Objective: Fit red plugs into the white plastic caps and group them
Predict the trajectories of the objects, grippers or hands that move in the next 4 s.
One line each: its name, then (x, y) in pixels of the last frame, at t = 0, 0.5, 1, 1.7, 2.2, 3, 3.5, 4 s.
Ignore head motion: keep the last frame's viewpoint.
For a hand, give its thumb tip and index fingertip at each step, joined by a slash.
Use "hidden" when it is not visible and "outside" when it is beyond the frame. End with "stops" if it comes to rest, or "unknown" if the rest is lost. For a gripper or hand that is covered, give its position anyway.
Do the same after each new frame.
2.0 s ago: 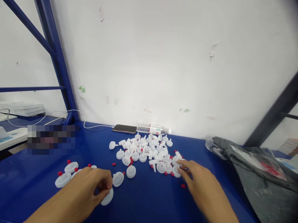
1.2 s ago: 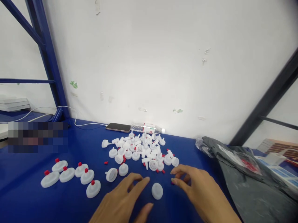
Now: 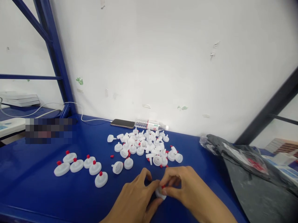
white plastic cap: (101, 180) (101, 180) (96, 160) (96, 156) (96, 153) stops
white plastic cap: (161, 192) (131, 197) (92, 174) (89, 168) (86, 164) stops
white plastic cap: (117, 167) (117, 167) (117, 167) (117, 167) (127, 169) (150, 175) (146, 179) (146, 177)
white plastic cap: (90, 162) (90, 162) (84, 154) stops
white plastic cap: (95, 168) (95, 168) (95, 152) (96, 146) stops
small red plug: (162, 187) (131, 192) (90, 168) (87, 163) (85, 158) stops
small red plug: (112, 156) (112, 156) (112, 156) hidden hidden hidden (140, 176) (143, 171)
left hand: (155, 198)/(161, 189) (127, 202)/(132, 197) (86, 173)/(92, 170) (113, 163)/(111, 157) (125, 174)/(129, 169) (110, 156)/(113, 159) (139, 176)/(143, 180) (140, 172)/(148, 171)
right hand: (165, 191)/(160, 191) (171, 183)/(163, 173) (169, 174)/(164, 171) (166, 172)/(163, 172) (143, 170)/(139, 167) (144, 179)/(143, 165) (141, 186)/(138, 159) (141, 183)/(139, 159)

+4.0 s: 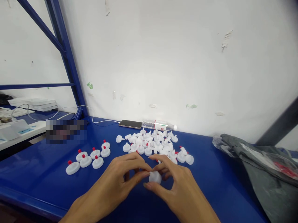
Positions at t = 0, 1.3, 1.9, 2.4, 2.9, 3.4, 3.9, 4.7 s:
white plastic cap: (155, 178) hidden hidden hidden (112, 159) stops
white plastic cap: (137, 164) (137, 164) (154, 171) (153, 175) (150, 179) (131, 164) (123, 165) hidden
white plastic cap: hidden hidden hidden hidden (173, 162) (174, 165) (174, 168) (145, 168)
small red plug: (151, 172) hidden hidden (112, 154) stops
left hand: (148, 173)/(156, 172) (131, 158)/(133, 152) (136, 162)/(138, 160) (133, 161)/(139, 161) (148, 171)/(150, 171) (134, 158)/(134, 161) (127, 157)/(127, 151) (150, 168)/(150, 163)
right hand: (150, 184)/(147, 159) (156, 167)/(152, 173) (150, 178)/(149, 168) (151, 180)/(149, 171) (147, 185)/(145, 180) (165, 160)/(162, 159) (180, 164)/(176, 167) (185, 171)/(180, 169)

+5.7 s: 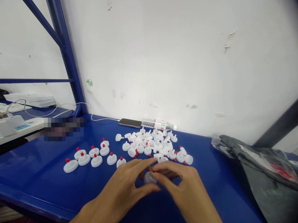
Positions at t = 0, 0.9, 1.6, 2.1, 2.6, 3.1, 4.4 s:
white plastic cap: (150, 178) (120, 168) (112, 166) stops
white plastic cap: (165, 162) (165, 162) (151, 183) (147, 169) (151, 173) (152, 173) (126, 173)
left hand: (158, 187)/(158, 163) (119, 169)/(131, 153) (152, 184)/(165, 167) (147, 172)/(154, 162) (150, 176)/(159, 168) (151, 178)/(158, 158) (123, 175)/(137, 155)
right hand: (155, 173)/(149, 174) (184, 164)/(181, 158) (157, 189)/(144, 180) (192, 165)/(184, 163) (190, 171)/(186, 176) (179, 163)/(174, 167) (185, 158)/(180, 155)

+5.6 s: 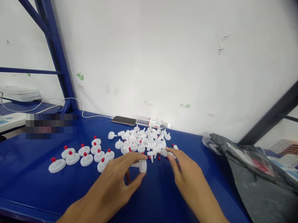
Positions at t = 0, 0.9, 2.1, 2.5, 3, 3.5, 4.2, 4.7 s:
white plastic cap: (142, 165) (143, 173) (146, 183) (129, 172) (118, 168) stops
white plastic cap: hidden (174, 153) (174, 153) (173, 153) (173, 153) (174, 160) (152, 189) (150, 183)
small red plug: hidden hidden hidden hidden hidden hidden (181, 155) (178, 163)
left hand: (141, 171)/(149, 158) (144, 179)/(149, 169) (145, 190)/(150, 185) (123, 176)/(137, 162) (114, 172)/(130, 154) (133, 168)/(141, 162) (150, 186)/(157, 183) (148, 188)/(156, 181)
right hand: (169, 157)/(164, 151) (167, 167)/(160, 170) (150, 176)/(147, 180) (166, 155)/(160, 155) (176, 159)/(169, 150) (180, 159)/(169, 150) (187, 158)/(180, 157) (185, 163)/(180, 166)

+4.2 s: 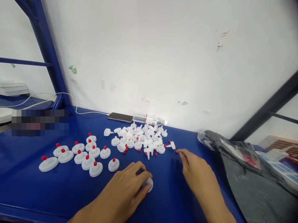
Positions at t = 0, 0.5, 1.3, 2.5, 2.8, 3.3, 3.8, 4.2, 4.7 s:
white plastic cap: (149, 185) (147, 179) (143, 179) hidden hidden hidden hidden (106, 162) (106, 162)
white plastic cap: (122, 147) (122, 147) (122, 147) (124, 153) (125, 154) (135, 158) (113, 170) stops
white plastic cap: (161, 149) (161, 149) (161, 149) (161, 149) (161, 150) (160, 155) (158, 160) (156, 162) (156, 162)
small red plug: (177, 152) (174, 159) (146, 178) hidden hidden hidden hidden hidden hidden
left hand: (147, 183)/(154, 179) (145, 184)/(153, 178) (144, 185)/(148, 179) (125, 154)/(129, 147) (121, 154)/(128, 152) (132, 156)/(141, 152) (123, 152)/(131, 148) (107, 160)/(111, 160) (113, 156)/(114, 162)
right hand: (183, 155)/(176, 154) (181, 159)/(176, 163) (145, 177)/(140, 179) (164, 153)/(161, 148) (163, 154)/(160, 152) (157, 155)/(151, 155) (151, 161)/(152, 162) stops

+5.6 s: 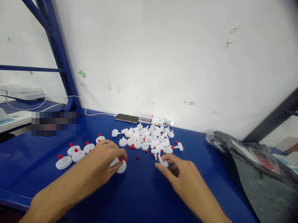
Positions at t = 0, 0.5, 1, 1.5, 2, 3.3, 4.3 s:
white plastic cap: (164, 163) (163, 163) (163, 163) (162, 164) (158, 168) (116, 171) (120, 158)
left hand: (119, 160)/(124, 164) (126, 160)/(133, 161) (123, 162)/(134, 161) (128, 159)/(136, 159) (148, 163)/(155, 164) (113, 166)/(116, 171) (141, 177)/(148, 174)
right hand: (158, 163)/(158, 164) (158, 163)/(159, 164) (158, 163)/(158, 162) (157, 165)/(157, 164) (153, 174)/(153, 152) (161, 163)/(156, 164) (162, 164)/(157, 165)

